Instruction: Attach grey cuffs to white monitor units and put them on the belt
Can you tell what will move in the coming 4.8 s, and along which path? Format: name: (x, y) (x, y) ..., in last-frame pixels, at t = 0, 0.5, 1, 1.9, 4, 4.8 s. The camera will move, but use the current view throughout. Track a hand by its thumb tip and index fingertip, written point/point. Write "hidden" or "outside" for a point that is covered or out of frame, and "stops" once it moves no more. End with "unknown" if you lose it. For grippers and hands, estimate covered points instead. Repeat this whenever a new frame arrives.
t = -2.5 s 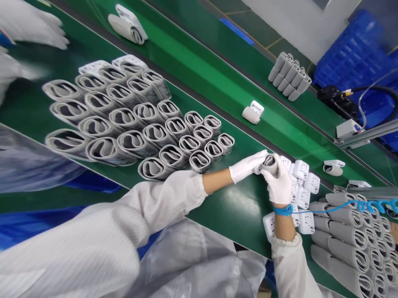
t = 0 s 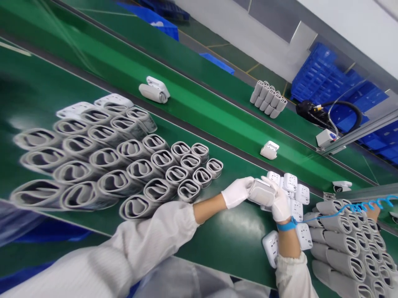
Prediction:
grey rolled cuff: (262, 195) (265, 193) (267, 181) (275, 169) (285, 168) (285, 168)
white monitor unit: (264, 183) (267, 182) (264, 191) (279, 160) (288, 161) (288, 161)
grey rolled cuff: (215, 168) (215, 168) (215, 168) (215, 168) (247, 200) (238, 212)
grey rolled cuff: (202, 177) (202, 177) (202, 177) (202, 177) (202, 177) (214, 192)
left hand: (261, 189)/(256, 189) (260, 186)/(259, 181) (262, 192)/(259, 167) (258, 188)/(256, 165) (247, 256)/(246, 257) (228, 215)/(227, 202)
right hand: (261, 193)/(260, 179) (261, 190)/(262, 176) (264, 185)/(265, 174) (277, 162)/(277, 154) (242, 204)/(249, 205) (229, 216)/(241, 224)

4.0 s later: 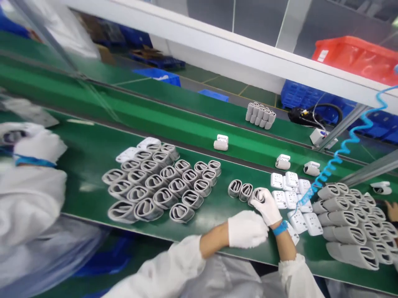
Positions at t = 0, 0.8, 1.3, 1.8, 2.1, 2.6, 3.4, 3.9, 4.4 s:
grey rolled cuff: (257, 197) (253, 207) (256, 206) (259, 210) (262, 207) (261, 209) (278, 214) (289, 200) (288, 181)
white monitor unit: (277, 180) (277, 180) (277, 180) (277, 180) (277, 180) (277, 180) (277, 182) (266, 181) (267, 180)
grey rolled cuff: (246, 192) (242, 198) (240, 202) (238, 205) (240, 203) (237, 184) stops
left hand: (265, 239)/(264, 240) (244, 212)/(241, 202) (241, 208)/(241, 202) (235, 210)/(241, 200) (236, 208)/(242, 197) (239, 188)/(236, 177) (274, 180)/(278, 178) (266, 183)/(266, 171) (264, 188)/(264, 178)
right hand: (253, 200)/(259, 200) (245, 212)/(255, 217) (248, 209)/(255, 210) (256, 203)/(258, 205) (263, 198)/(260, 202) (267, 201)/(257, 199) (275, 211)/(272, 201) (285, 201)/(283, 189) (277, 180)/(283, 172)

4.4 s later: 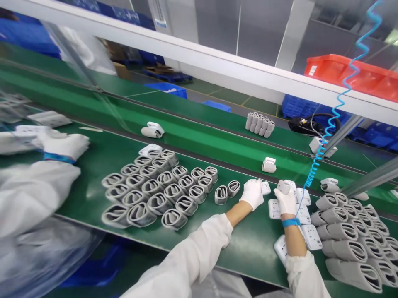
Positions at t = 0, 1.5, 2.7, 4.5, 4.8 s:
grey rolled cuff: (284, 189) (271, 192) (270, 194) (267, 191) (265, 194)
left hand: (260, 196)/(261, 185) (259, 180)/(260, 176) (268, 191)/(268, 179) (268, 190)/(269, 187) (266, 186)/(267, 185)
right hand: (273, 188)/(280, 180) (274, 189)/(274, 183) (264, 191)/(265, 189) (275, 191)/(273, 181) (276, 189)/(269, 182)

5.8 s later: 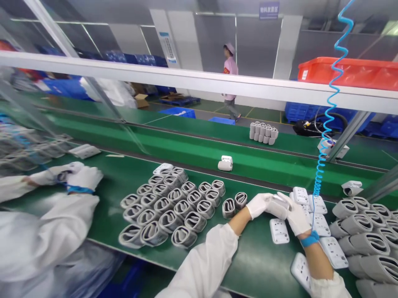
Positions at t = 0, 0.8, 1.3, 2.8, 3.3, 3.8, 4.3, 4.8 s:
grey rolled cuff: (278, 208) (275, 205) (277, 194) (293, 179) stops
white monitor unit: (281, 199) (277, 198) (279, 203) (294, 174) stops
grey rolled cuff: (241, 200) (241, 200) (241, 200) (241, 200) (240, 201) (289, 196) (291, 200) (282, 206)
white monitor unit: (279, 231) (279, 231) (279, 231) (279, 231) (279, 231) (280, 227) (275, 213) (272, 199)
left hand: (278, 204)/(278, 201) (277, 200)/(278, 198) (276, 194)/(275, 185) unknown

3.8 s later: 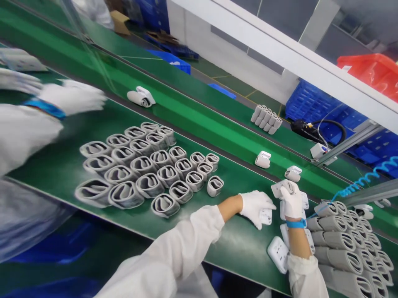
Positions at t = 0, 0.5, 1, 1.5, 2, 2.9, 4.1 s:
grey rolled cuff: (282, 190) (285, 194) (274, 197) (271, 193) (272, 192) hidden (272, 195)
white monitor unit: (266, 215) (264, 202) (264, 188) (259, 182) (262, 188) (263, 190) (265, 195)
left hand: (259, 229)/(276, 210) (257, 210)/(273, 191) (263, 190)/(266, 175) (259, 178)/(256, 178) (265, 180)/(268, 178) (267, 183)/(271, 176) (275, 196)/(276, 189)
right hand: (283, 189)/(287, 183) (276, 194)/(279, 189) (277, 191)/(271, 184) (269, 193)/(268, 184) (273, 190)/(269, 183) unknown

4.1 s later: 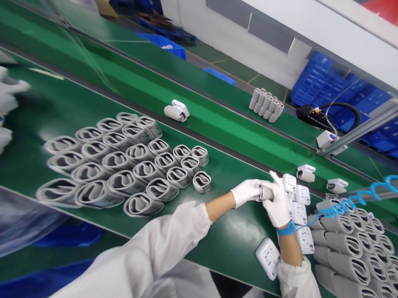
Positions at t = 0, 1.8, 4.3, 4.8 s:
grey rolled cuff: (266, 192) (266, 192) (274, 157) (275, 168)
white monitor unit: (259, 191) (270, 182) (278, 150) (277, 159)
left hand: (270, 193)/(273, 184) (266, 181)/(268, 184) (263, 179)/(266, 171) unknown
right hand: (268, 201)/(260, 183) (266, 189)/(266, 178) (280, 151)/(280, 148) (208, 187)/(202, 165)

